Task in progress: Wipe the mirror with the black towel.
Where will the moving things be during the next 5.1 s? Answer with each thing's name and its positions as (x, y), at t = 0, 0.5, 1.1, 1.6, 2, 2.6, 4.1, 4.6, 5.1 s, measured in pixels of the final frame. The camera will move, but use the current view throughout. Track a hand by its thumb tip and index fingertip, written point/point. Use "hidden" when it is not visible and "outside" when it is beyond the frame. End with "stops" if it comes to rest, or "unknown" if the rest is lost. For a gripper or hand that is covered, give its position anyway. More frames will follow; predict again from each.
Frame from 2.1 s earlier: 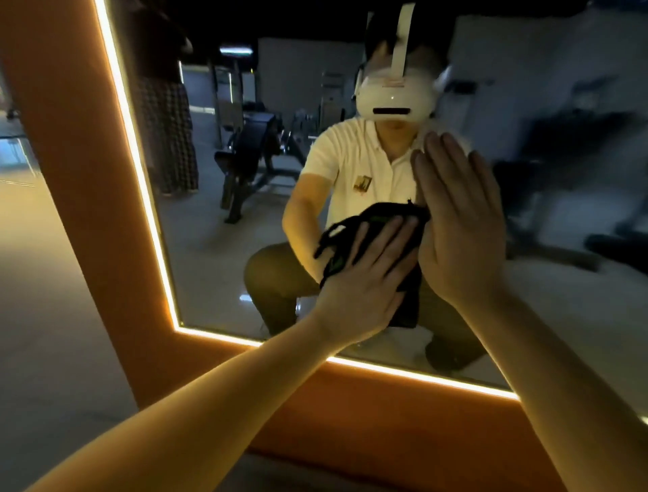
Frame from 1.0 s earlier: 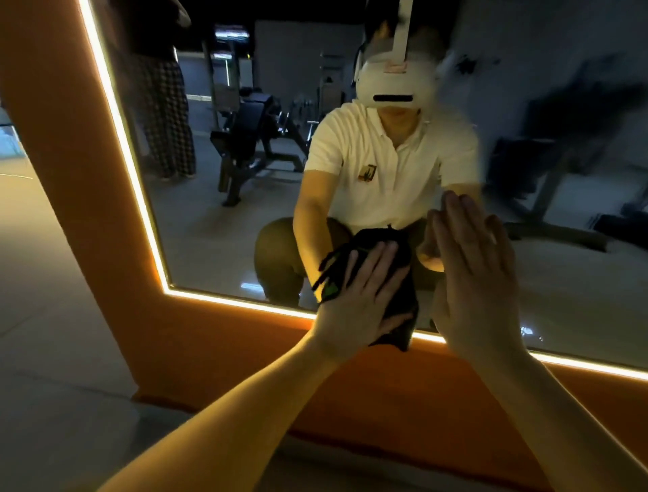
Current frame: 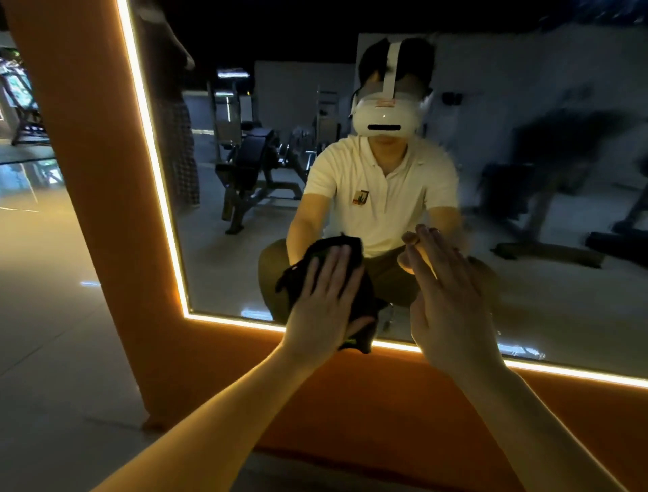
black and green towel: (329, 290) (235, 148) outside outside outside outside (543, 52) (488, 157) (392, 201)
left hand: (369, 311)/(354, 255) (263, 122)/(202, 87) outside outside outside outside (615, 56)/outside (528, 172)/(541, 86) (442, 199)/(407, 138)
right hand: (416, 295)/(414, 244) (372, 177)/(368, 125) (358, 38)/(362, 21) outside outside outside outside (579, 207)/(589, 151) (581, 252)/(610, 190)

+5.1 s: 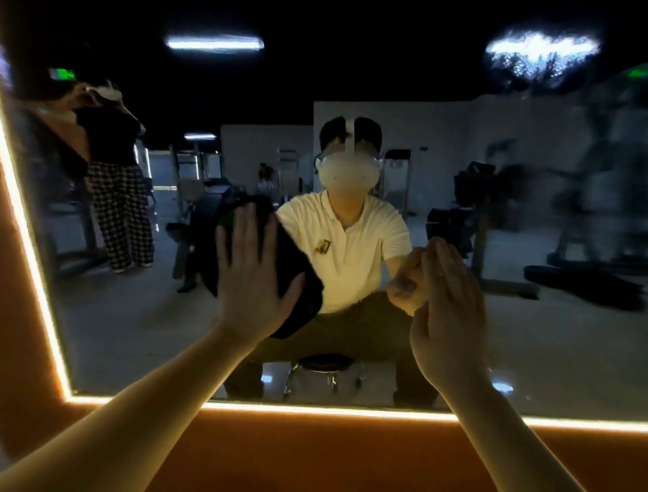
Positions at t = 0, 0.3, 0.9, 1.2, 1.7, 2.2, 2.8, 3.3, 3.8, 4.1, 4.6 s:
black and green towel: (258, 268) (381, 293) (254, 348) (276, 364) (400, 374) (251, 372) (452, 375) (449, 375) (511, 375) (541, 381) (488, 316)
left hand: (303, 263)/(268, 212) (421, 304)/(414, 249) (286, 364)/(286, 315) (309, 387)/(312, 339) (416, 393)/(430, 351) (278, 388)/(286, 342) (470, 399)/(493, 354) (473, 406)/(505, 363) (541, 411)/(580, 368) (583, 415)/(617, 369) (530, 342)/(544, 287)
right hand: (424, 302)/(430, 249) (479, 294)/(483, 252) (422, 334)/(412, 292) (455, 336)/(450, 289) (479, 334)/(481, 283) (444, 348)/(444, 299) (573, 356)/(567, 301) (609, 349)/(593, 302) outside/(637, 310) outside/(647, 309) (645, 359)/(626, 313)

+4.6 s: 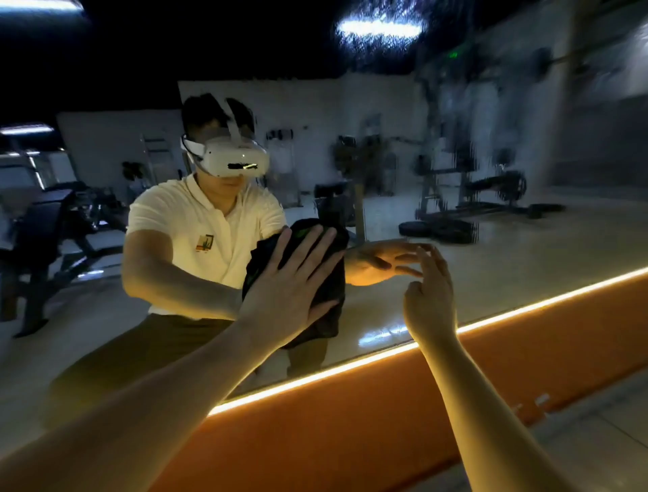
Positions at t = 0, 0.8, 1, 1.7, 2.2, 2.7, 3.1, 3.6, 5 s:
black and green towel: (298, 282) (319, 282) (288, 211) (237, 81) (209, 202) (97, 366) outside outside hidden
left hand: (337, 297)/(338, 244) (348, 305)/(367, 256) (326, 228)/(336, 166) (285, 86)/(262, 7) (221, 195)/(244, 145) (34, 344)/(24, 323) outside outside unknown
right hand: (421, 286)/(410, 251) (411, 260)/(399, 223) (391, 255)/(390, 210) (357, 251)/(360, 209) (229, 229)/(241, 225) (116, 309)/(104, 304) outside outside unknown

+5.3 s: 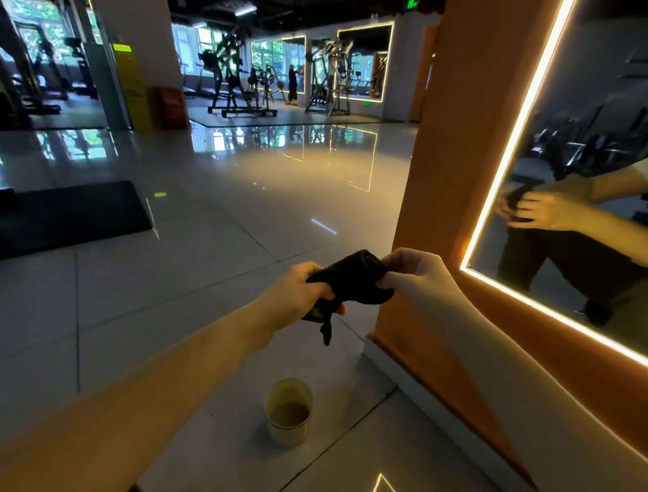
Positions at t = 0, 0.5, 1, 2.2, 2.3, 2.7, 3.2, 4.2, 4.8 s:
black and green towel: (349, 284) (299, 282) (306, 268) (300, 291) (306, 294) (305, 314) (289, 356) (296, 354) (291, 335)
left hand: (332, 291)/(335, 288) (323, 256)/(316, 268) (306, 249)/(316, 238) (293, 283)/(285, 290) (299, 294)/(296, 293) (302, 323)/(303, 328) (293, 378)/(289, 383) (295, 371)/(292, 371) (287, 342)/(286, 351)
right hand: (375, 281)/(374, 272) (309, 293)/(301, 281) (285, 277)/(287, 275) (278, 281)/(307, 275) (284, 273)/(290, 282) (303, 278)/(296, 293) (290, 307)/(290, 329) (308, 311)/(306, 330) (305, 296)/(298, 314)

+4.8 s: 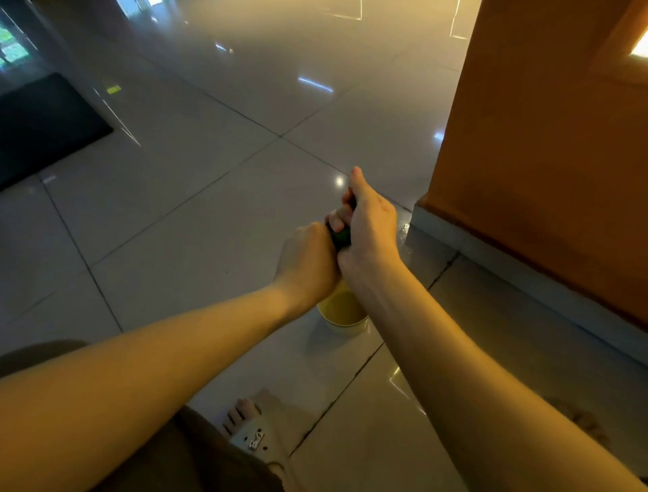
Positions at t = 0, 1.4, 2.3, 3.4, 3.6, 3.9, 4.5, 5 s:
black and green towel: (339, 235) (343, 255) (350, 254) (343, 235) (344, 232) (343, 236) (344, 234) (336, 208)
left hand: (334, 244)/(338, 258) (354, 280)/(341, 273) (347, 264)/(349, 270) (351, 263)/(339, 254) (351, 260)/(341, 252) (351, 264)/(339, 255) (353, 260)/(348, 255) (343, 224)/(329, 214)
right hand: (348, 173)/(346, 203) (325, 211)/(345, 228) (354, 207)/(363, 230) (325, 185)/(347, 207) (325, 181)/(348, 204) (322, 186)/(346, 208) (330, 182)/(349, 206) (346, 200)/(336, 190)

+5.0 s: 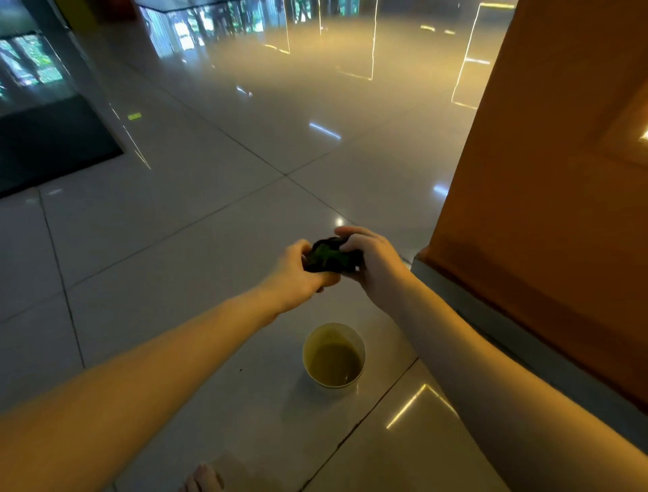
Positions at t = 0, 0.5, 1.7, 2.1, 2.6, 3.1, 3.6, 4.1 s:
black and green towel: (332, 257) (353, 175) hidden hidden hidden hidden hidden hidden
left hand: (337, 274)/(324, 262) (327, 156)/(322, 162) unknown
right hand: (343, 249)/(333, 238) (384, 172)/(380, 158) unknown

